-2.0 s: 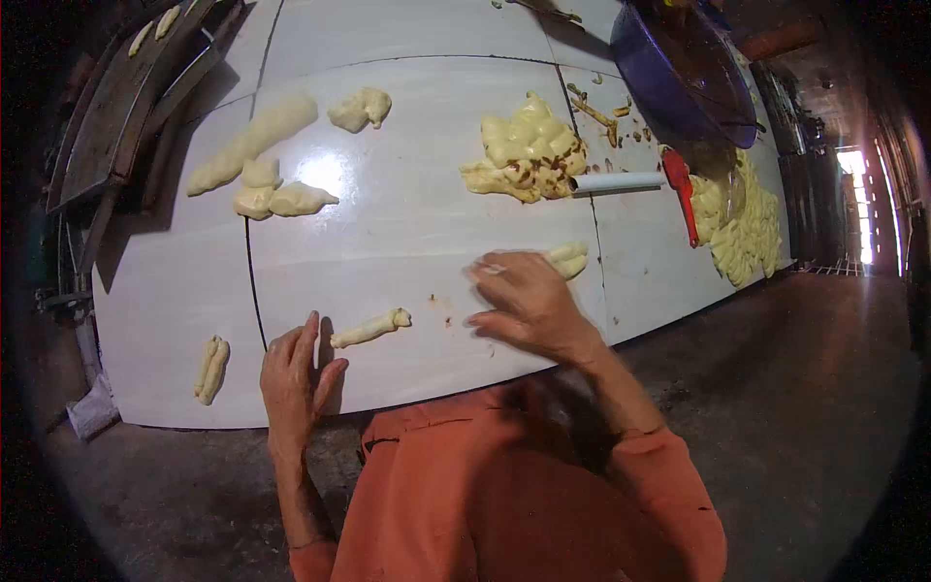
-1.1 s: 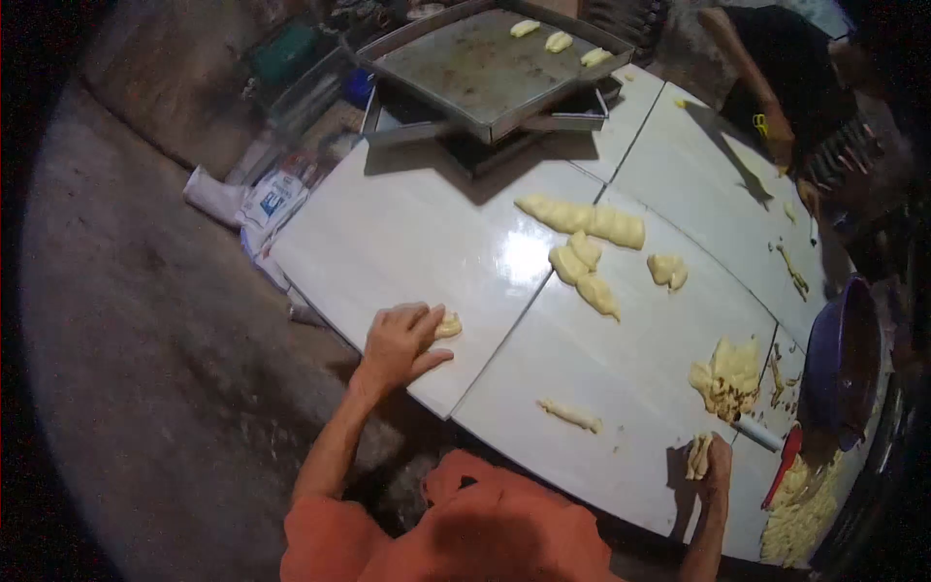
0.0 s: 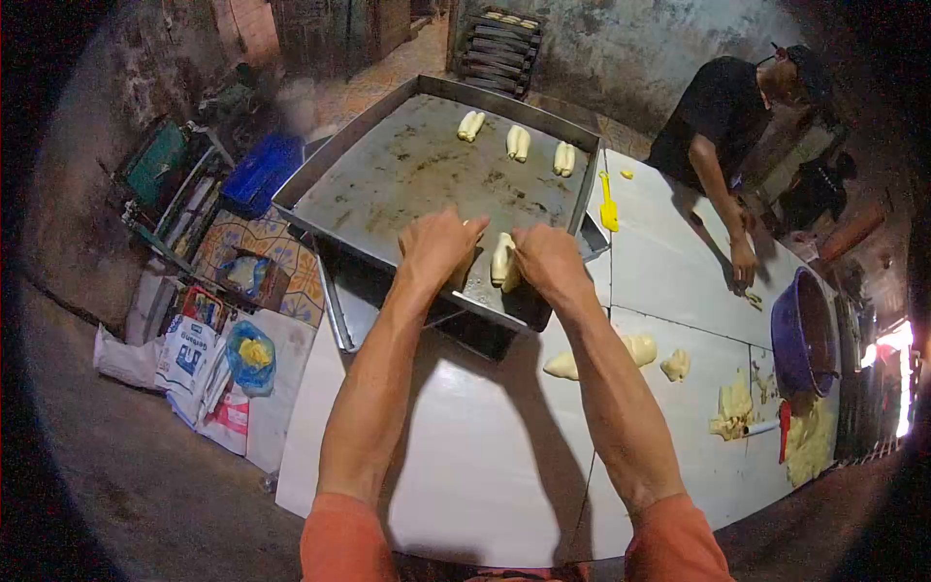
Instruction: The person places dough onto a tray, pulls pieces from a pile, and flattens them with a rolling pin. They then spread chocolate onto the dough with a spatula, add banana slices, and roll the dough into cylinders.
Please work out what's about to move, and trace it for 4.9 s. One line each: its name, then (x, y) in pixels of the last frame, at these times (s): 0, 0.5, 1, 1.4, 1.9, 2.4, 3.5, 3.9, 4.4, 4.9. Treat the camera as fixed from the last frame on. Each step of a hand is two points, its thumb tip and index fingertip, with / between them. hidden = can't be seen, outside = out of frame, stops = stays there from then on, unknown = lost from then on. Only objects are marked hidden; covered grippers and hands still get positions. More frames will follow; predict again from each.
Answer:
double dough roll: (503, 260) (504, 260) (514, 253) (511, 272) (520, 272) stops
single dough roll: (642, 507) (642, 507) (642, 507) (642, 507) (642, 507) (642, 507) (643, 505) (642, 503) (541, 514) hidden
left hand: (483, 217)/(450, 217) (458, 258)/(453, 235) (508, 278)/(492, 263) (514, 298)/(490, 276) (454, 268)/(430, 250) (482, 267)/(459, 239) (640, 517)/(646, 504) (646, 510)/(645, 502) (538, 532)/(532, 518) (629, 470)/(627, 450)
right hand: (509, 243)/(525, 245) (496, 258)/(508, 242) (503, 236)/(524, 232) (518, 240)/(524, 234) (470, 227)/(458, 217) (514, 213)/(505, 200) (665, 510)/(668, 494) (665, 506)/(667, 495) (613, 477)/(614, 463) (624, 506)/(643, 467)

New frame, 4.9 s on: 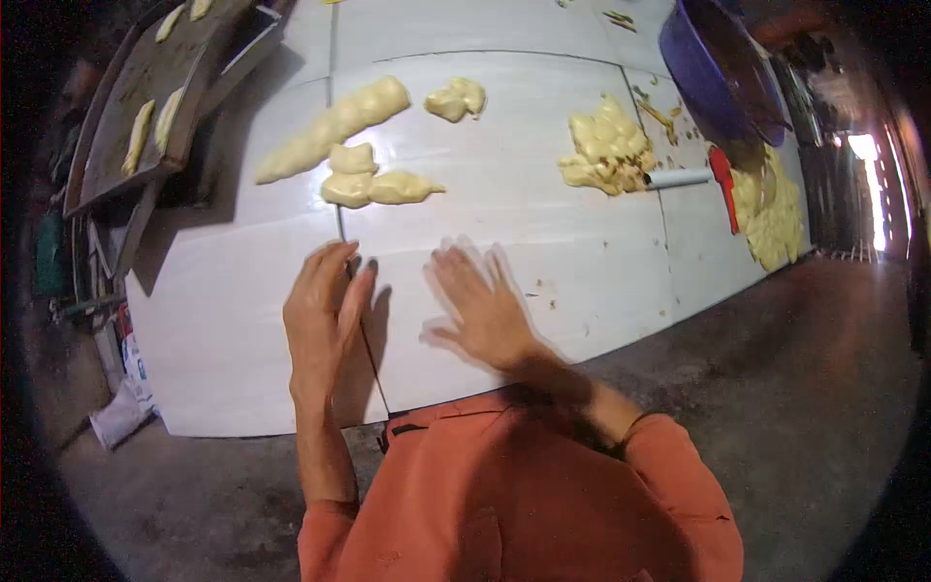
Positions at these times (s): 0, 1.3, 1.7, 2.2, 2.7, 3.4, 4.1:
clear plastic bag: hidden hidden (247, 494) (628, 273) (529, 263) (566, 256) (447, 271)
left hand: (365, 271)/(351, 242) (267, 409)/(268, 402) (254, 505)/(251, 501) (416, 358)/(408, 324) (355, 358)/(337, 323) (380, 370)/(366, 339) (399, 348)/(378, 318)
right hand: (425, 324)/(431, 258) (436, 289)/(439, 284) (346, 455)/(300, 384) (650, 283)/(657, 238) (500, 326)/(506, 269) (542, 278)/(588, 218) (427, 345)/(423, 292)

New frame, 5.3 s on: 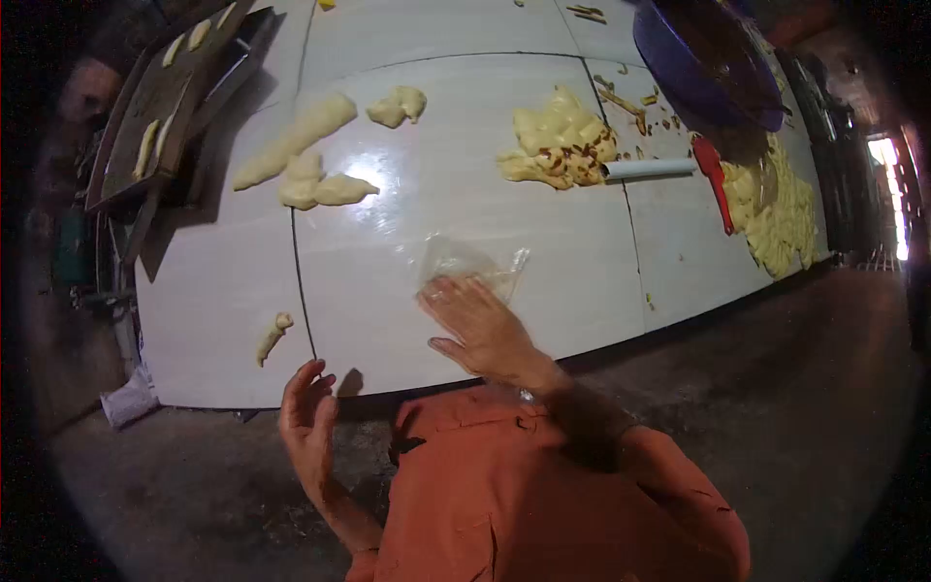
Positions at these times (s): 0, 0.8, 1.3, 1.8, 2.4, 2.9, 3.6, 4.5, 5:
clear plastic bag: (473, 276) (270, 433) hidden hidden hidden hidden hidden hidden hidden
piece of yellow dough: (345, 189) (345, 189) (345, 189) (333, 192) (375, 300) (397, 297) (402, 303) (398, 293) (398, 293)
white rolling pin: (649, 169) (649, 169) (649, 169) (649, 169) (649, 169) (649, 169) (649, 169) (416, 299) (389, 244)
left hand: (331, 391)/(309, 358) (251, 428)/(245, 428) (242, 371)/(235, 374) (228, 390)/(218, 391) (310, 369)/(293, 344) (387, 328)/(366, 286) (434, 367)/(401, 312) (392, 313)/(361, 275) (365, 209)/(345, 161)
right hand: (434, 341)/(423, 290) (272, 471)/(255, 444) (282, 327)/(284, 315) (332, 182)/(341, 157) (376, 292)/(371, 269) (411, 308)/(412, 293) (526, 241)/(529, 207) (407, 314)/(391, 270) (392, 253)/(389, 208)

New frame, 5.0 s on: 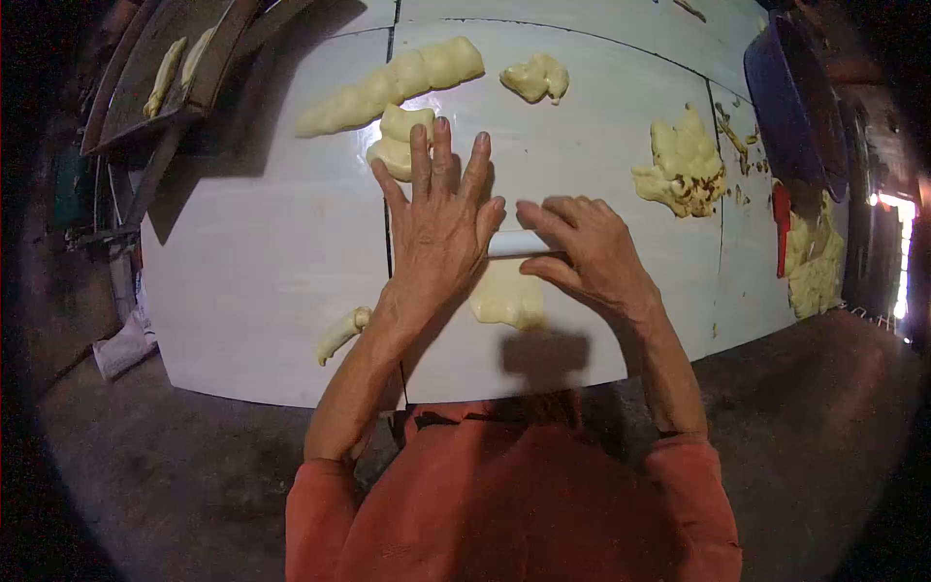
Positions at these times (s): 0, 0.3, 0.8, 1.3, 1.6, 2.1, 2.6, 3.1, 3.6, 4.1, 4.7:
piece of yellow dough: (407, 122) (407, 122) (407, 122) (407, 122) (407, 122) (407, 122) (407, 122) (468, 148) (609, 304) (615, 292) (619, 282)
piece of yellow dough: (390, 156) (390, 156) (390, 156) (390, 156) (390, 156) (390, 156) (397, 158) (366, 172) (359, 178) stops
white rolling pin: (509, 243) (510, 301) (519, 358) (506, 271) (498, 245) (525, 344) (579, 181) (600, 199) (600, 199) (600, 199) (622, 199)
left hand: (493, 198)/(483, 135) (497, 266)/(498, 205) (498, 380)/(484, 336) (465, 226)/(436, 174) (481, 195)/(456, 135) (507, 378)/(493, 325) (429, 162)/(343, 113) (350, 186)/(351, 147) (460, 252)/(434, 194) (624, 346)/(615, 291) (609, 324)/(616, 289)
right hand: (528, 263)/(529, 207) (526, 319)/(523, 267) (536, 368)/(530, 341) (528, 223)/(544, 175) (517, 260)/(517, 219) (539, 359)/(515, 343) (548, 176)/(552, 150) (472, 126)/(472, 99) (617, 301)/(617, 280) (620, 362)/(629, 292) (653, 229)/(656, 196)

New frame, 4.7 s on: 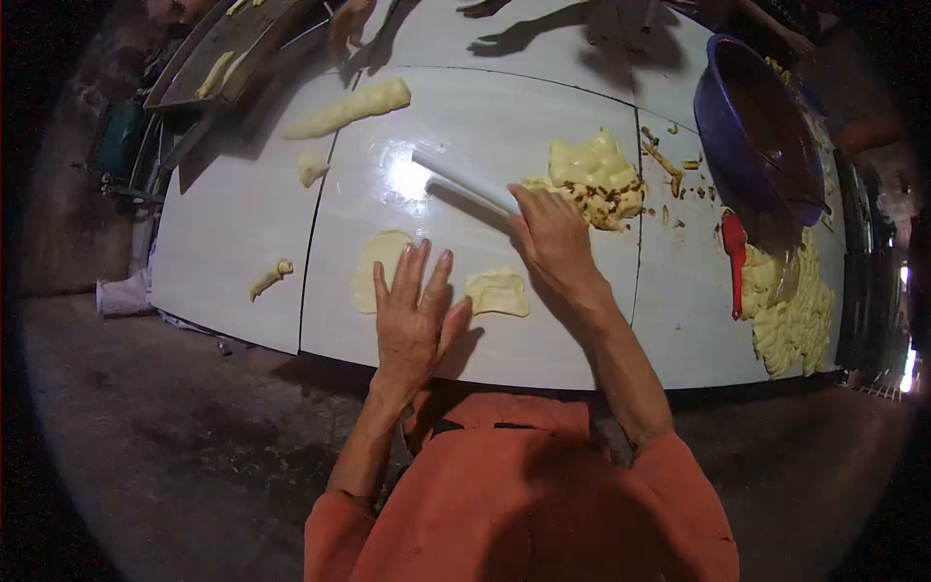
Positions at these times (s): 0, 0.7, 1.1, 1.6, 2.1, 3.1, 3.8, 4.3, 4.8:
piece of yellow dough: (310, 170) (310, 170) (310, 170) (310, 170) (310, 170) (535, 287) (581, 300) (566, 302) (591, 296)
white rolling pin: (483, 189) (501, 226) (500, 269) (503, 331) (499, 220) (499, 183) (499, 183) (486, 173) (583, 308)
left hand: (462, 301)/(446, 249) (485, 162)/(465, 122) (499, 237)/(486, 177) (487, 347)/(476, 297) (478, 173)/(463, 135) (530, 298)/(508, 235) (592, 342)/(579, 290) (596, 373)/(589, 321) (576, 323)/(572, 278)
right hand: (512, 215)/(514, 185) (517, 191)/(531, 147) (517, 281)/(513, 238) (526, 342)/(517, 310) (509, 193)/(517, 160) (546, 278)/(541, 260) (579, 360)/(593, 298) (503, 197)/(501, 164) (613, 320)/(603, 289)

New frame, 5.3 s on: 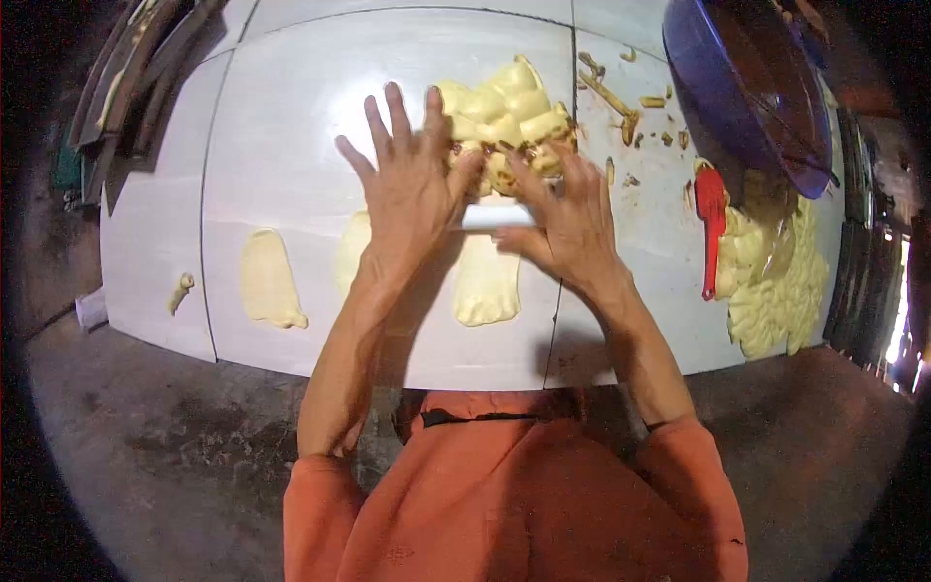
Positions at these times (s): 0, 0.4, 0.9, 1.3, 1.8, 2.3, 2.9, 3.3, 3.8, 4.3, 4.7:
white rolling pin: (495, 217) (507, 277) (508, 337) (498, 255) (619, 237) (654, 242) stops
left hand: (475, 150)/(430, 92) (493, 260)/(476, 194) (499, 376)/(481, 329) (476, 228)/(441, 169) (490, 276)/(481, 220) (502, 292)/(462, 222) (649, 374)/(668, 316) (749, 369)/(739, 345) (765, 348)/(751, 338) (757, 346)/(748, 343) (769, 337)/(761, 344)
right hand: (507, 215)/(519, 150) (523, 287)/(521, 231) (536, 352)/(521, 331) (521, 241)/(524, 193) (586, 260)/(606, 216) (485, 304)/(501, 216) (727, 369)/(731, 365) (760, 355)/(753, 359) (768, 357)/(761, 357) (764, 342)/(765, 339) (769, 330)/(764, 329)

